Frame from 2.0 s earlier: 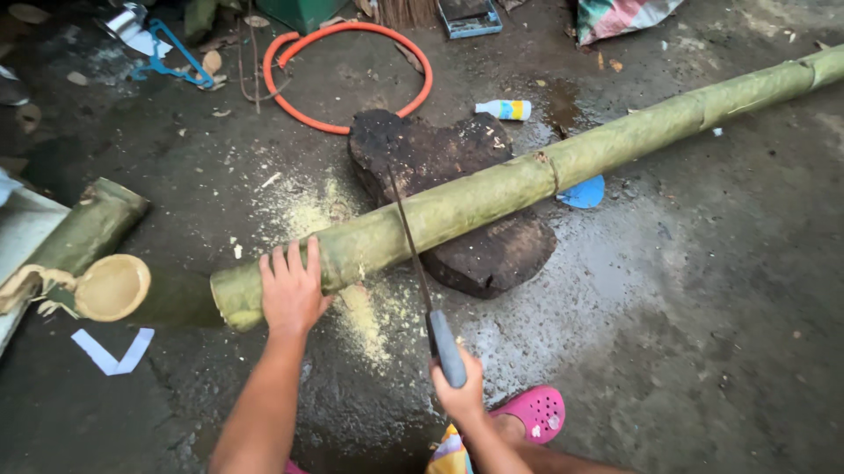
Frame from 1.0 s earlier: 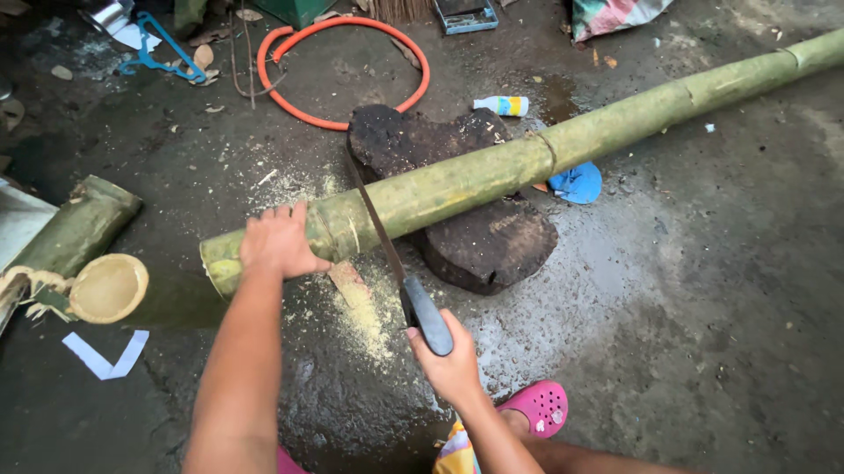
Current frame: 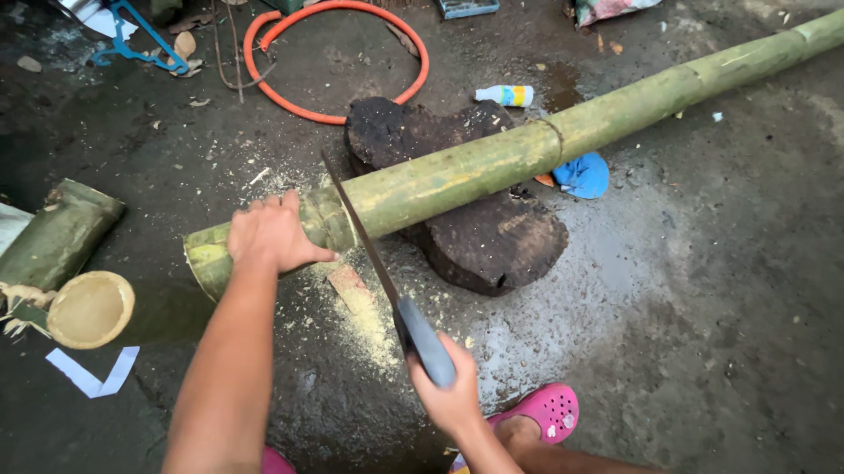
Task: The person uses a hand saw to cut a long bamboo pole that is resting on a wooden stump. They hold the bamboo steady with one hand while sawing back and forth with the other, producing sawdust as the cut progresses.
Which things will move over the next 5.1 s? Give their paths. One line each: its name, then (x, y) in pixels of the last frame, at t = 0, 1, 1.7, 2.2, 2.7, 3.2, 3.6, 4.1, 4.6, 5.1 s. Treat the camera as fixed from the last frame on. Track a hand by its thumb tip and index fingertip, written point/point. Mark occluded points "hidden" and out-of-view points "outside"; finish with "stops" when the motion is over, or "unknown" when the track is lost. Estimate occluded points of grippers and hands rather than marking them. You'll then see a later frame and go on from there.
hand saw with grey handle: (381, 273) (339, 188) (342, 192) (366, 234) (383, 274) (359, 219) (380, 261) (410, 222) (416, 232) (386, 258)
left hand: (335, 260)/(287, 203) (335, 264)/(287, 197) (336, 265)/(285, 199) (342, 268)/(288, 202) (341, 265)/(291, 199) (343, 271)/(296, 199) (347, 273)/(298, 205) (365, 255)/(289, 204) (286, 197)/(275, 204) (327, 281)/(298, 198)
right hand: (412, 359)/(413, 353) (360, 253)/(364, 252) (368, 261)/(373, 256) (392, 309)/(394, 298) (411, 360)/(413, 355) (381, 298)/(387, 295) (406, 342)/(409, 335) (430, 284)/(432, 285) (436, 295)/(437, 294) (409, 339)/(413, 334)

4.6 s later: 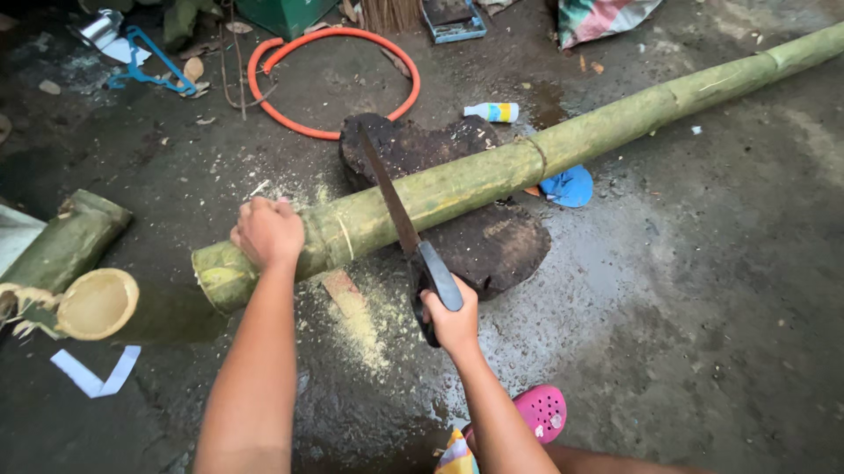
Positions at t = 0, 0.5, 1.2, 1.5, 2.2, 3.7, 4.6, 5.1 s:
hand saw with grey handle: (406, 233) (378, 257) (343, 206) (370, 281) (377, 292) (395, 274) (399, 294) (402, 297)
long green bamboo pole: (501, 171) (503, 169) (507, 162) (497, 169) (499, 169) (513, 190) (514, 196) (515, 216)
left hand: (284, 202)/(274, 209) (322, 281)/(296, 202) (331, 276)/(295, 206) (327, 274)/(292, 202) (329, 274)/(293, 206) (339, 315)/(312, 244) (341, 319)/(316, 261) (272, 312)/(219, 317)
right hand: (426, 293)/(426, 293) (399, 335)/(403, 330) (359, 271)/(365, 270) (392, 360)/(396, 355) (396, 373)/(397, 365) (422, 344)/(427, 343) (417, 355)/(425, 346) (433, 341)/(438, 346)

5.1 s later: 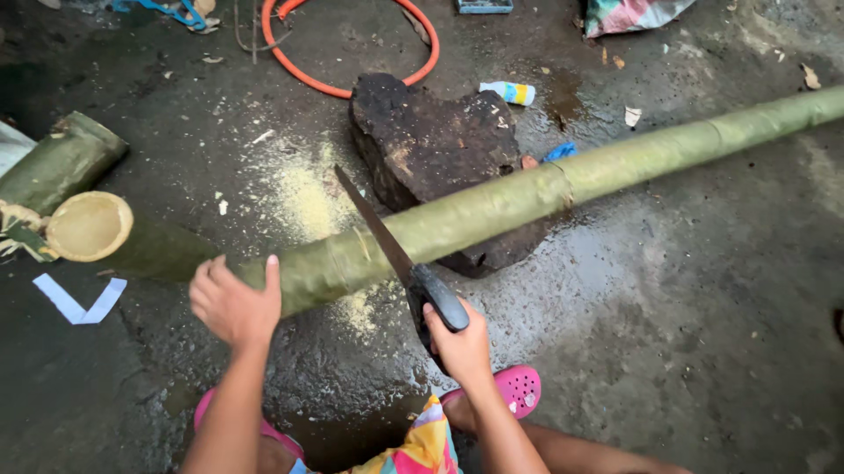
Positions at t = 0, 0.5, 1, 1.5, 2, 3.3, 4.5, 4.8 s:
hand saw with grey handle: (401, 261) (380, 255) (396, 202) (400, 214) (384, 195) (362, 180) (369, 206) (363, 187)
long green bamboo pole: (521, 198) (535, 214) (518, 161) (521, 170) (523, 139) (514, 143) stops
left hand: (271, 258)/(219, 256) (266, 277)/(263, 296) (256, 188)/(224, 223) (316, 265)/(308, 202) (338, 236)/(311, 167) (326, 241)/(303, 169) stops
right hand: (425, 306)/(429, 312) (404, 312)/(409, 316) (410, 249)/(418, 259) (411, 268)/(417, 271) (396, 260)/(405, 260) (372, 239)/(376, 236) (383, 273)/(388, 267) (373, 244)/(378, 242)

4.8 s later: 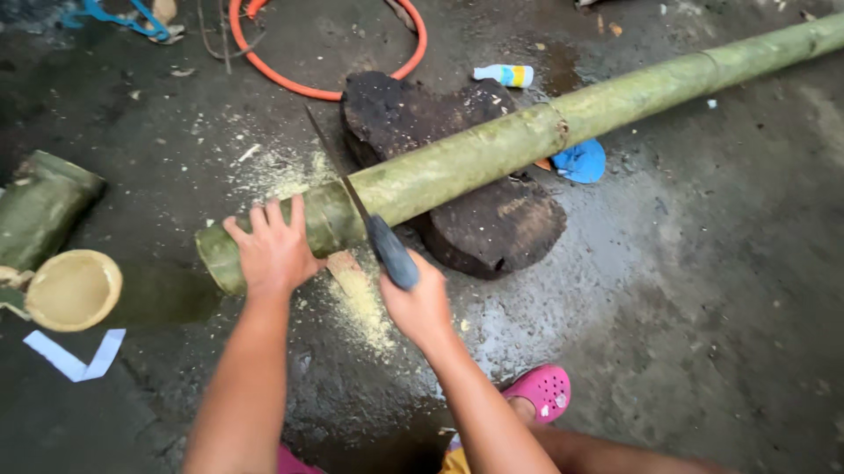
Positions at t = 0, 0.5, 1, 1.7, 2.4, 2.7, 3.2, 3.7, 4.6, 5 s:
hand saw with grey handle: (360, 207) (349, 195) (365, 238) (331, 167) (345, 197) (379, 260) (374, 245) (395, 272) (380, 248) (357, 202)
long green bamboo pole: (516, 140) (507, 142) (500, 133) (503, 130) (502, 140) stops
right hand: (379, 268)/(384, 263) (370, 252)/(375, 247) (396, 315)/(401, 314) (358, 231)/(363, 225) (371, 258)/(375, 256) (404, 337)/(407, 331) (402, 320)/(410, 307) (428, 347)/(432, 350) (410, 321)/(414, 315) (388, 267)/(393, 265)

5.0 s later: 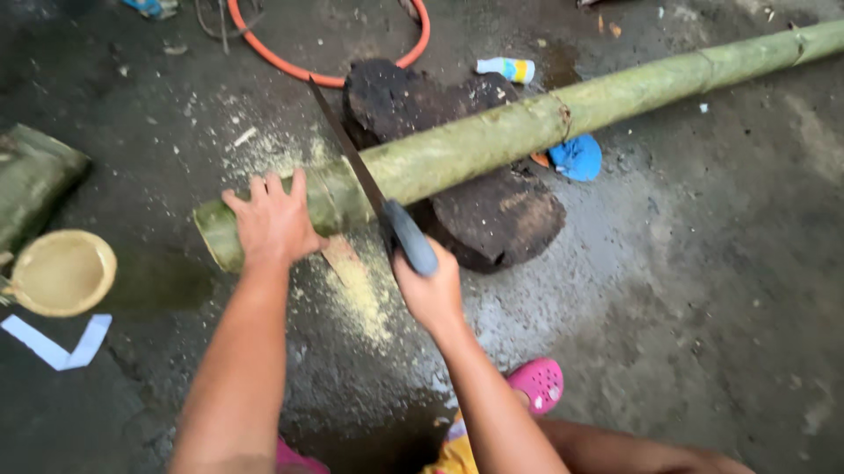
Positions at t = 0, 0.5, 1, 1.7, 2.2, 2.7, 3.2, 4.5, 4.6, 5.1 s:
hand saw with grey handle: (369, 186) (355, 157) (368, 186) (364, 161) (390, 229) (388, 237) (406, 219) (369, 188) (352, 146) (402, 238)
long green bamboo pole: (520, 130) (517, 125) (515, 115) stops
left hand: (324, 245)/(292, 167) (326, 244)/(293, 165) (325, 241)/(291, 160) (327, 233)/(291, 154) (328, 233)/(293, 158) (324, 229)/(289, 153) (327, 231)/(292, 156) (328, 233)/(291, 154) (327, 235)/(290, 156) (326, 227)/(291, 156)
right hand: (399, 252)/(403, 250) (382, 221)/(385, 222) (397, 263)/(400, 259) (386, 227)/(390, 225) (417, 309)/(419, 299) (419, 315)/(422, 299) (438, 296)/(439, 294) (397, 264)/(402, 258) (381, 214)/(385, 211) (433, 313)/(435, 311)

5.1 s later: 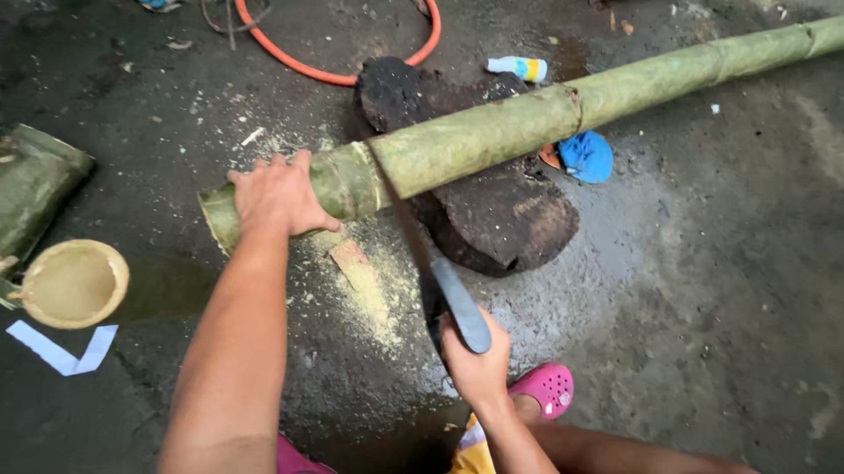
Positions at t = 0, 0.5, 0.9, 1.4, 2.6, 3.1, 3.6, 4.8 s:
hand saw with grey handle: (415, 244) (420, 246) (411, 232) (403, 225) (382, 179) (363, 143) (425, 218) (382, 204)
left hand: (338, 233)/(301, 160) (339, 234)/(303, 159) (342, 238)/(304, 161) (343, 238)/(305, 160) (338, 237)/(302, 160) (331, 234)/(293, 156) (340, 234)/(300, 147) (341, 227)/(305, 143)
right hand: (447, 320)/(449, 318) (456, 330)/(457, 323) (437, 302)/(442, 288) (434, 297)/(438, 282) (414, 261)/(417, 246) (390, 212)/(393, 205) (440, 295)/(446, 292) (414, 294)/(420, 280)

